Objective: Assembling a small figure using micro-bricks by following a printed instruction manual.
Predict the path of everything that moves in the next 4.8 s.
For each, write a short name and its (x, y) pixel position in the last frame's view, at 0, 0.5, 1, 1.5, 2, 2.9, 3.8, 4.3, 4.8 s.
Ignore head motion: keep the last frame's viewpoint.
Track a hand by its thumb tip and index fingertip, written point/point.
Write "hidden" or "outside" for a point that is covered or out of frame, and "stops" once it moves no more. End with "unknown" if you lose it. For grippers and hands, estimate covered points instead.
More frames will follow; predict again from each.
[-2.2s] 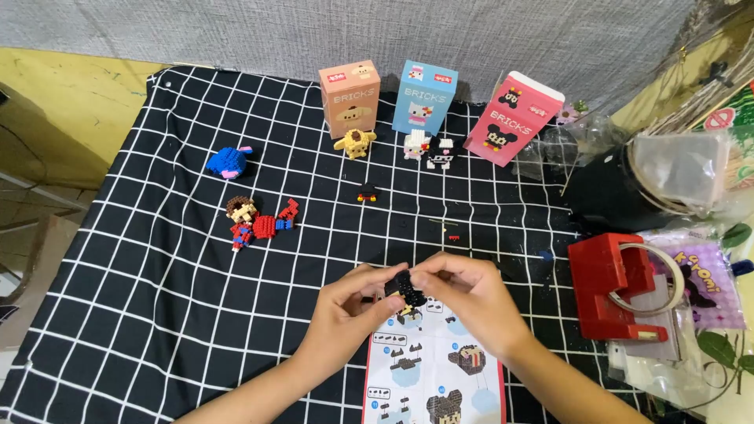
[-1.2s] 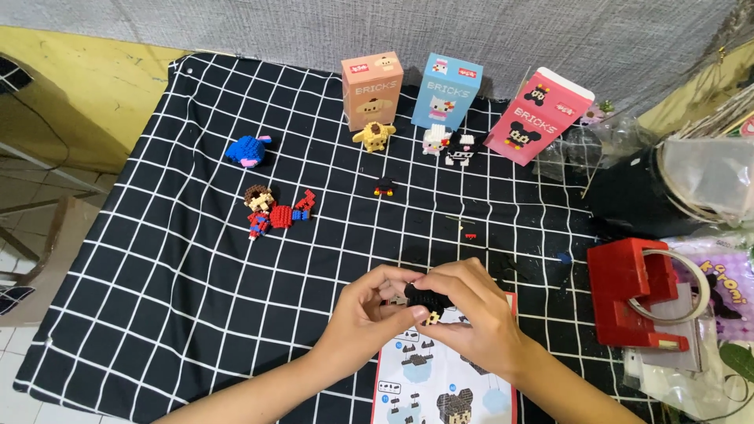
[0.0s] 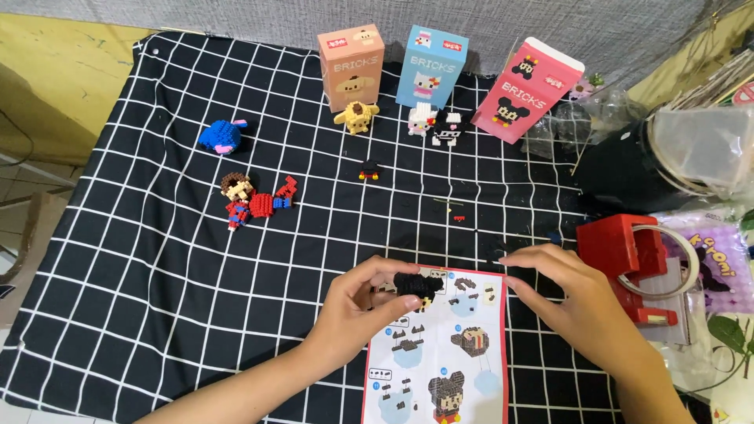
black micro-brick mouse head: (417, 287) (417, 284) (431, 311) (429, 320) (419, 304) (419, 305) (418, 306) (417, 301) (409, 302)
left hand: (417, 302)/(420, 273) (413, 296)/(414, 273) (428, 332)/(428, 309) (427, 343)/(420, 316) (419, 325)/(423, 292) (419, 324)/(425, 291) (414, 322)/(418, 296) (411, 318)/(416, 292) (416, 319)/(422, 294)
right hand: (510, 290)/(500, 266) (511, 282)/(500, 265) (500, 288)/(489, 274) (421, 252)/(409, 244) (448, 285)/(447, 288) (448, 311)/(446, 303) (418, 249)/(413, 253) (422, 262)/(420, 266) (419, 311)/(417, 306)

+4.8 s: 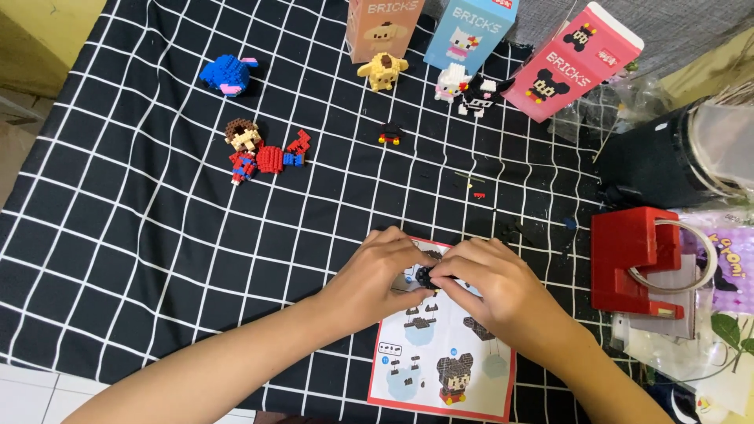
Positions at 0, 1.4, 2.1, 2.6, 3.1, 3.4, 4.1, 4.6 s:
black micro-brick mouse head: (426, 277) (427, 277) (436, 273) stops
left hand: (429, 295)/(438, 270) (423, 291)/(425, 272) (430, 280)/(426, 272) (428, 279)/(427, 274) (424, 273)/(422, 269) (421, 265)/(422, 263) (418, 265)/(417, 258) (426, 281)/(426, 272)
right hand: (437, 287)/(435, 282) (440, 282)/(436, 282) (444, 276)/(440, 274) (440, 275)/(437, 273) (439, 269)/(435, 274) (495, 230)/(484, 224) (507, 209)/(500, 204) (510, 201)/(505, 196)

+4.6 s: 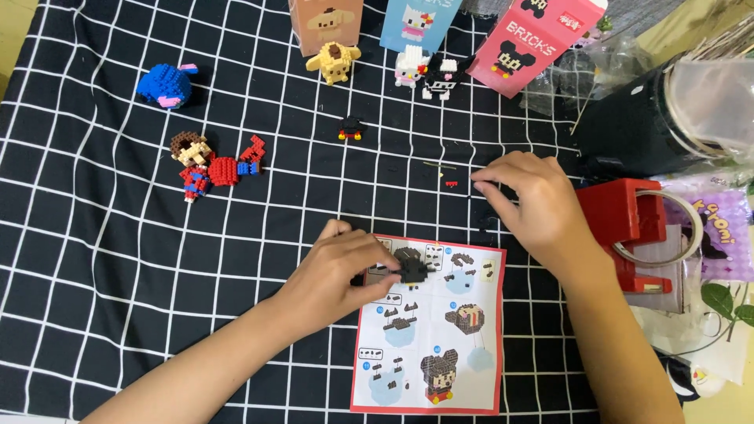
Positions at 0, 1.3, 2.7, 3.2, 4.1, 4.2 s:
black micro-brick mouse head: (411, 271) (420, 285) (422, 327) (410, 280) (405, 263) (407, 277)
left hand: (396, 280)/(396, 271) (406, 294)/(405, 291) (409, 337)/(410, 317) (408, 299)/(416, 263) (407, 289)/(407, 253) (412, 303)/(404, 267)
right hand: (480, 186)/(475, 181) (474, 202)/(465, 197) (468, 253)/(463, 248) (463, 240)/(452, 231) (428, 307)/(429, 287) (431, 304)/(425, 291)

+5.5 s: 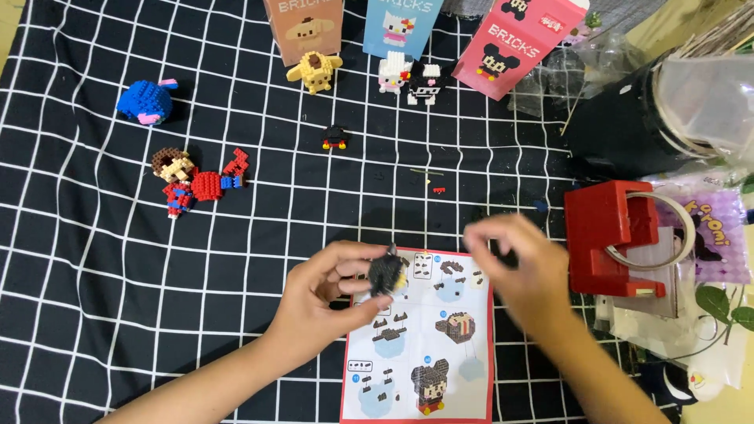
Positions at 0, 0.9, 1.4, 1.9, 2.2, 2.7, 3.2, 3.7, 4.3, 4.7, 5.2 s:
black micro-brick mouse head: (388, 274) (379, 254) (389, 268) (398, 278) (398, 278) (396, 289) (394, 289) (396, 293) (398, 285) (404, 295) (400, 300)
left hand: (389, 302)/(385, 255) (379, 272)/(387, 229) (389, 288)/(394, 248) (394, 299)/(403, 266) (393, 297)/(405, 264) (399, 321)/(394, 277) (396, 322)/(393, 277) (399, 326)/(398, 280) (396, 310)/(404, 270) (401, 327)/(402, 279) (401, 338)/(394, 291)
right hand: (474, 239)/(473, 237) (454, 249)/(448, 234) (451, 247)/(450, 236) (448, 254)/(444, 244) (431, 278)/(429, 272) (420, 309)/(415, 305) (420, 308)/(411, 304) (419, 316)/(409, 304) (453, 306)/(445, 290) (430, 333)/(422, 318) (426, 328)/(423, 320)

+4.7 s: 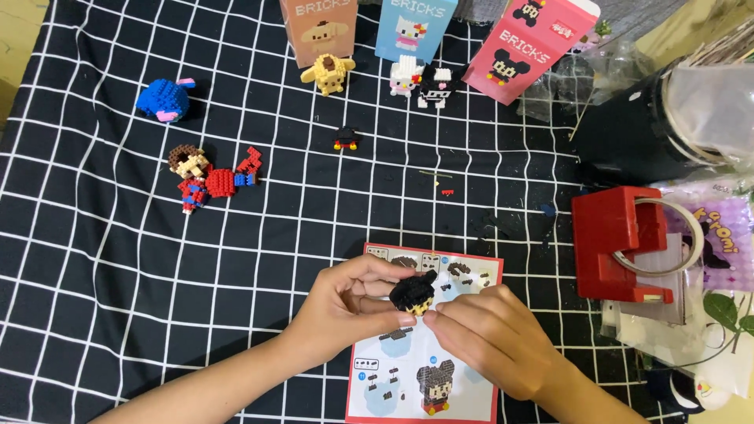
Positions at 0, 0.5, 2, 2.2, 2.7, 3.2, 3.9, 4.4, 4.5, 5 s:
black micro-brick mouse head: (413, 294) (409, 300) (411, 292) (401, 269) (408, 285) (420, 314) (420, 315) (417, 305) (416, 303) (411, 296)
left hand: (410, 326)/(412, 279) (410, 337)/(404, 290) (406, 309)/(416, 277) (400, 294)/(408, 263) (408, 310)/(416, 265) (417, 340)/(430, 285) (418, 340)/(432, 290) (416, 328)/(428, 282) (416, 327)/(429, 289) (413, 315)/(418, 302)
right hand: (438, 333)/(431, 318) (434, 328)/(432, 319) (483, 299)/(470, 292) (479, 303)/(472, 305) (464, 306)/(459, 300) (464, 305)/(451, 306) (454, 309)/(441, 309) (445, 301)/(442, 307) (444, 298)/(437, 305) (434, 290)/(423, 302)

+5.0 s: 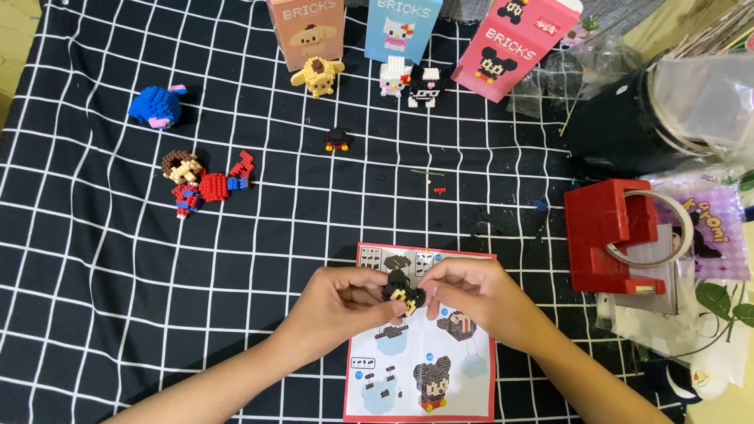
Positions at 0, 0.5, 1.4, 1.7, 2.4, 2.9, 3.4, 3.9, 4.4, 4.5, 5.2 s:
black micro-brick mouse head: (403, 293) (405, 296) (406, 300) (406, 298) (413, 306) (412, 303) (389, 267) (388, 262) (414, 302) (416, 305) (415, 312)
left hand: (405, 311)/(410, 298) (406, 318)/(410, 294) (406, 324)/(412, 297) (405, 319)/(410, 294) (405, 327)/(414, 298) (404, 325)/(414, 294) (385, 290)/(390, 257) (376, 281)/(372, 245) (401, 319)/(412, 274) (403, 324)/(416, 278) (405, 334)/(420, 284)
right hand: (427, 286)/(416, 298) (428, 294)/(422, 299) (430, 296)/(424, 301) (436, 300)/(421, 279) (434, 325)/(435, 297) (432, 319)/(435, 294) (462, 276)/(449, 264) (449, 296)/(437, 287) (450, 305)/(448, 294) (444, 308)/(444, 298) (436, 308)/(437, 292)

